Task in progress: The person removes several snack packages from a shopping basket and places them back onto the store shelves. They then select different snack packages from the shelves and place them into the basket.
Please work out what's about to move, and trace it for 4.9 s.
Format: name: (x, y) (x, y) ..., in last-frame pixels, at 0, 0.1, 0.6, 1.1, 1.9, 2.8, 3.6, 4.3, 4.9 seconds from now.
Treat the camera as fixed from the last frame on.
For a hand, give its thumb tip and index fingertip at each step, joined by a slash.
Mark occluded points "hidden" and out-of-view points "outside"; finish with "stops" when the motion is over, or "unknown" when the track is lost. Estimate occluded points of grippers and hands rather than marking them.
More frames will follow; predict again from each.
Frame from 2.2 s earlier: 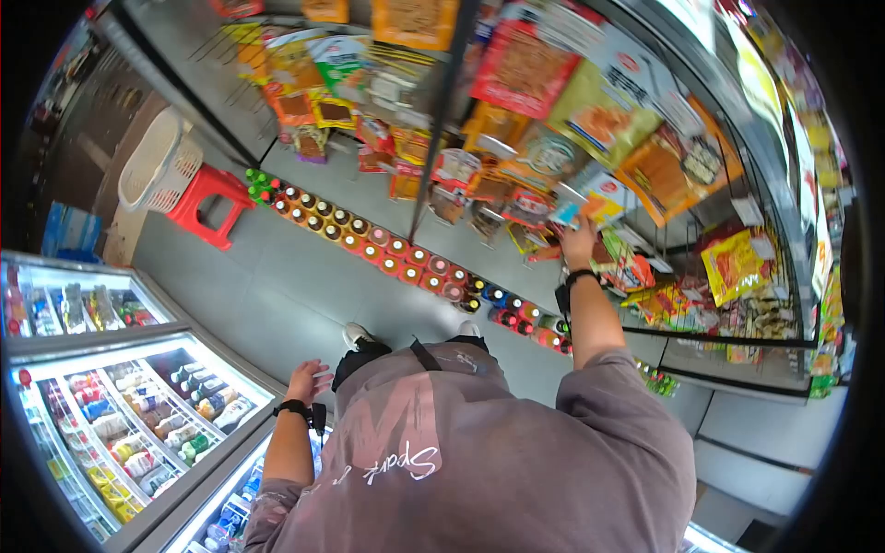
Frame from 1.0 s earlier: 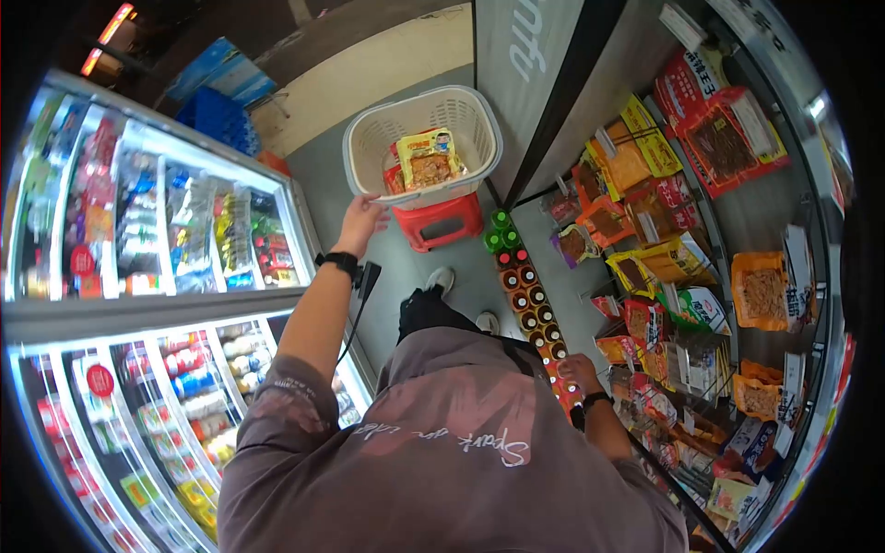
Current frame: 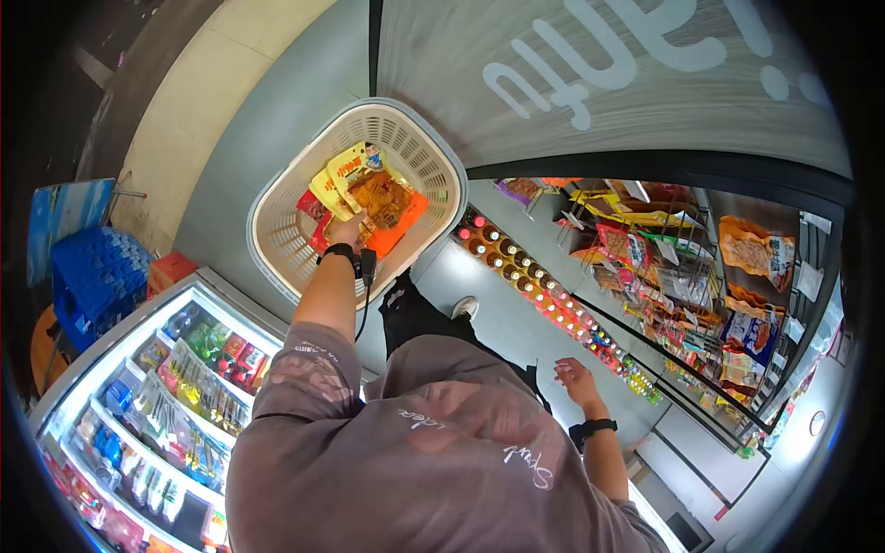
yellow and orange snack pack with cartoon boy: (378, 195) (380, 190) (380, 193) (525, 342) (641, 499) (698, 434) (710, 430) (712, 422) (721, 402)
yellow and orange snack pack with cartoon boy: (328, 191) (332, 183) (337, 176) (543, 400) (648, 477) (697, 428) (696, 441) (690, 448) (699, 447)
yellow and orange snack pack with cartoon boy: hidden hidden (320, 178) (388, 274) (640, 448) hidden hidden hidden hidden
left hand: (363, 208)/(354, 215) (367, 205)/(356, 212) (371, 205)/(366, 204) (444, 336)/(432, 284) (631, 459)/(628, 454) (681, 409)/(678, 402) (675, 428)/(673, 419) (664, 437)/(661, 429) (665, 443)/(661, 435)
right hand: (560, 370)/(559, 364) (556, 374)/(556, 369) (550, 379)/(549, 374) (568, 392)/(566, 385) (613, 485)/(614, 481) (680, 428)/(681, 425) (691, 401)/(693, 396) (695, 383)/(696, 379) (707, 355)/(706, 351)

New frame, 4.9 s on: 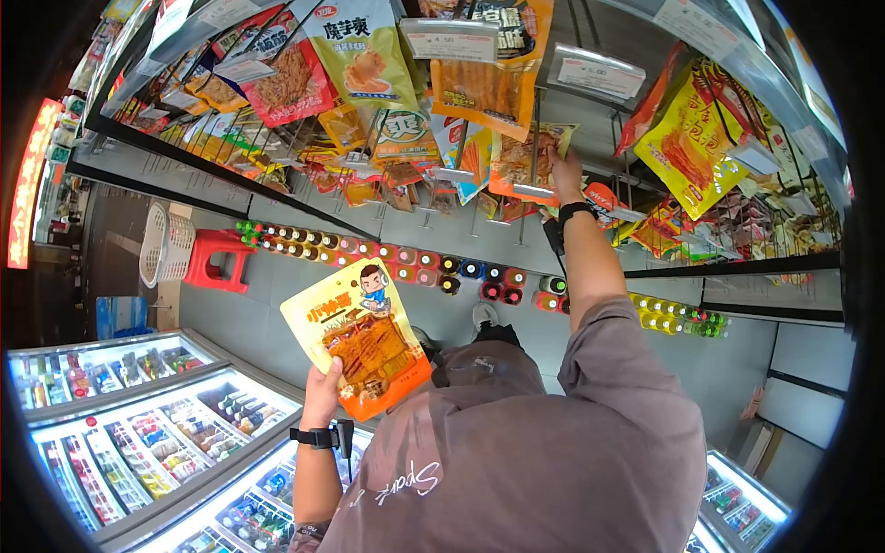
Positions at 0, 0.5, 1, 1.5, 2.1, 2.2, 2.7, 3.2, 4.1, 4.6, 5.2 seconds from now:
yellow and orange snack pack with cartoon boy: (357, 337) (357, 316) (422, 294) (522, 255) (515, 228) (515, 225) (531, 153) (537, 151) (537, 151) hidden hidden
yellow and orange snack pack with cartoon boy: hidden hidden (357, 273) (355, 287) (358, 296) (360, 296) (364, 308) (415, 293) (522, 227) (524, 187) hidden
left hand: (338, 355)/(341, 340) (334, 332)/(338, 317) (376, 307)/(380, 284) (340, 303)/(345, 285) (346, 313)/(348, 296) (349, 314)/(350, 296) (355, 327)/(353, 310) (401, 319)/(405, 301) (381, 331)/(386, 321) (371, 343)/(377, 337) (335, 416)/(340, 414)
right hand: (547, 147)/(554, 148) (533, 186)/(540, 184) (452, 301)/(455, 272) (540, 264)/(546, 248) (537, 232)/(542, 217) (536, 227)/(540, 214) (546, 160)/(558, 157) (448, 285)/(443, 265) (545, 220)/(549, 209) (547, 173)/(549, 168) (518, 233)/(524, 223)

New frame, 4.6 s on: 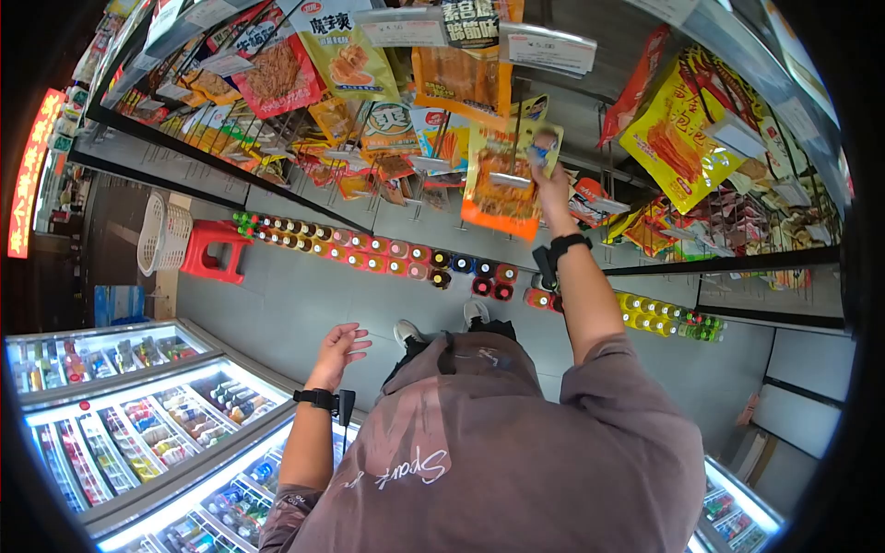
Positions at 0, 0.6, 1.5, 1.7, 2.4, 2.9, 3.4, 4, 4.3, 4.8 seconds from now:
red and cream snack pack with cartoon girl: hidden hidden (160, 235) (160, 235) (160, 235) (175, 238) (132, 223) (153, 221) (165, 229) (168, 241)
left hand: (352, 333)/(358, 327) (320, 407)/(326, 405) (223, 369)/(228, 367) (185, 349)/(189, 349) (160, 249)/(160, 249) (175, 244)/(175, 243) (133, 232)/(136, 229) (177, 249)/(180, 255) stops
right hand: (533, 165)/(536, 161) (504, 227)/(511, 217) (279, 268)/(285, 268) (269, 257)/(275, 262) (231, 252)/(239, 256) (162, 241)/(167, 240) (134, 231)/(140, 220) (143, 224)/(144, 220) (152, 232)/(153, 229) (156, 246)/(157, 243)

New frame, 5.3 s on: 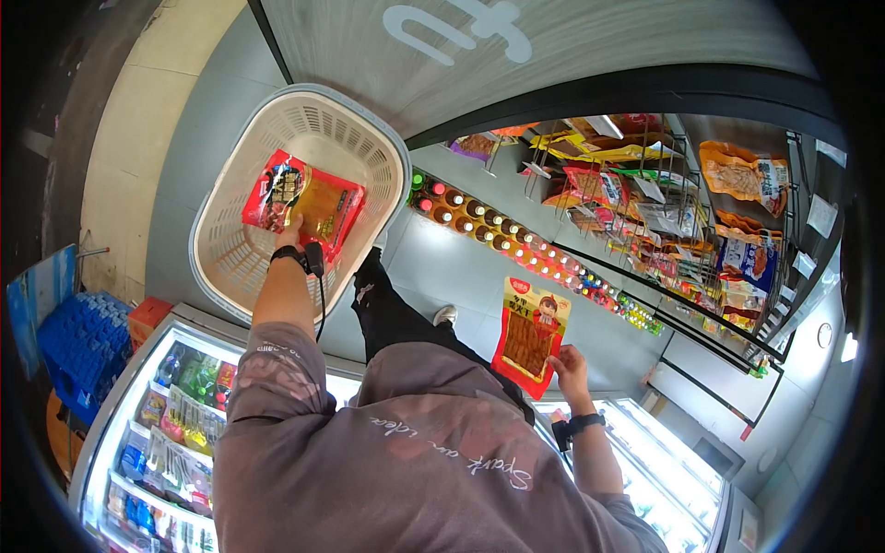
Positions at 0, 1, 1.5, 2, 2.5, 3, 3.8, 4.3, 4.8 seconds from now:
red and cream snack pack with cartoon girl: (531, 336) (570, 361) (600, 402) (623, 442) (675, 397) (695, 338) (700, 333) (701, 319) (704, 297)
red snack pack with black bull label: (304, 203) (340, 252) (624, 369) (660, 387) (686, 362) (686, 349) (679, 353) (677, 359) (675, 367)
left hand: (302, 213)/(300, 223) (336, 278)/(305, 257) (613, 382)/(618, 360) (657, 375)/(656, 370) (682, 354)/(680, 350) (683, 353)/(681, 347) (675, 358)/(674, 350) (672, 366)/(671, 359) (672, 378)/(670, 369)
right hand: (549, 357)/(553, 353) (570, 370)/(571, 369) (590, 405)/(590, 405) (607, 451)/(608, 451) (664, 408)/(664, 406) (691, 341)/(691, 339) (697, 335)/(698, 333) (699, 320)/(700, 318) (705, 297)/(704, 294)

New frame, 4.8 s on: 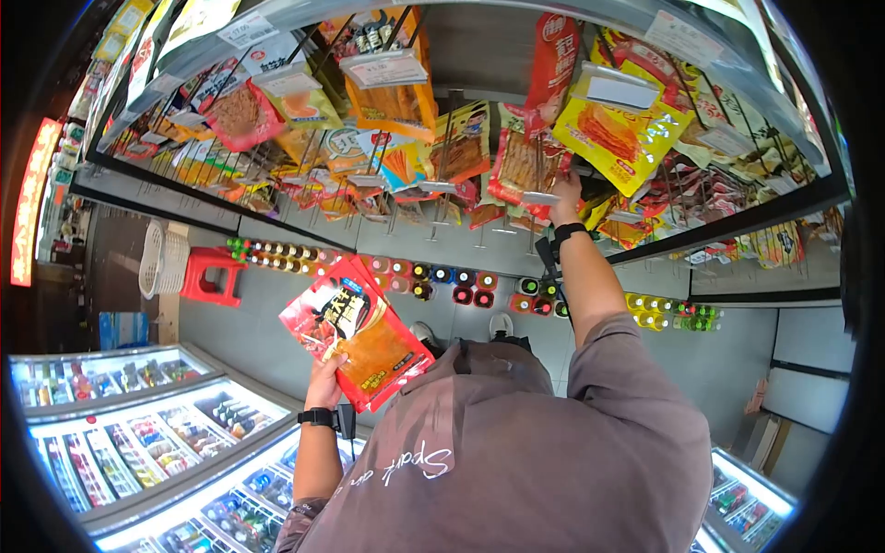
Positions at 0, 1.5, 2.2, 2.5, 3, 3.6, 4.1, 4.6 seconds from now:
red and cream snack pack with cartoon girl: (530, 169) (529, 143) stops
red snack pack with black bull label: (355, 333) (402, 345) (573, 263) (590, 245) (592, 233) (583, 198) stops
red snack pack with black bull label: hidden (362, 287) (383, 271) (389, 272) (386, 276) (380, 286) (428, 279) (556, 292)
red snack pack with black bull label: hidden hidden hidden hidden hidden hidden (446, 195) (410, 261)
left hand: (344, 357)/(337, 336) (370, 316)/(385, 292) (361, 309)/(369, 288) (366, 311)/(372, 289) (369, 317)/(373, 294) (371, 328)/(370, 302) (403, 309)/(409, 284) (392, 295)/(403, 278)
right hand: (559, 170)/(559, 166) (497, 307)/(504, 288) (570, 267)/(577, 253) (579, 255)/(587, 243) (595, 231)/(601, 225) (582, 206)/(586, 207) (463, 303)/(467, 283) (568, 314)/(575, 300)

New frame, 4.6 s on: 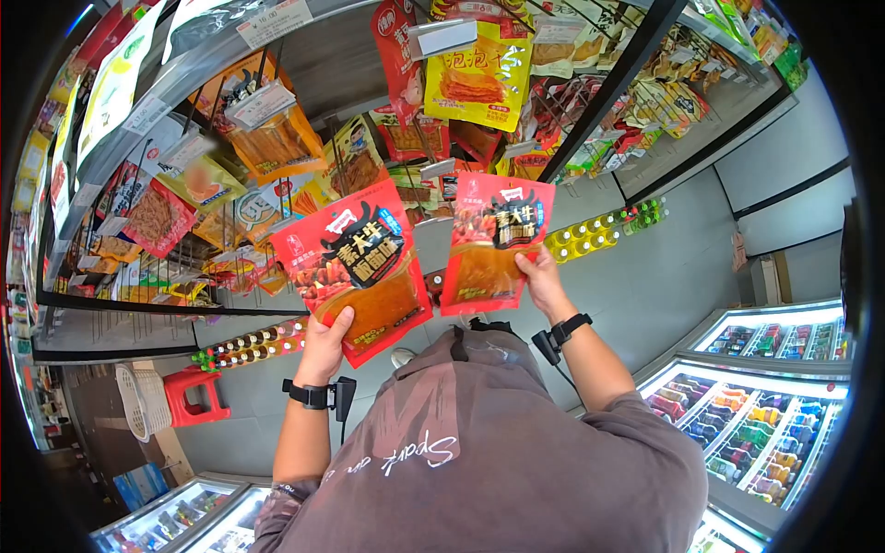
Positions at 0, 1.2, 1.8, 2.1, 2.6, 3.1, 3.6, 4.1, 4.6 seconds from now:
red snack pack with black bull label: (495, 243) (482, 188) (480, 193) (483, 189) (483, 190) (480, 192) (480, 194) stops
red snack pack with black bull label: (351, 272) (345, 298) (346, 307) (346, 308) (350, 312) (350, 314) (340, 323) (334, 329) (342, 321)
left hand: (350, 309)/(353, 292) (351, 332)/(348, 317) (352, 337)/(352, 325) (352, 339)/(351, 326) (354, 341)/(352, 329) (354, 342)/(352, 331) (345, 350)/(345, 338) (338, 355)/(337, 343) (345, 346)/(346, 335)
right hand: (515, 256)/(516, 241) (500, 196)/(501, 185) (498, 205)/(500, 195) (498, 200)/(499, 189) (501, 197)/(501, 191) (498, 200)/(498, 191) (498, 200)/(498, 192) (501, 199)/(496, 193) (496, 199)/(490, 195)

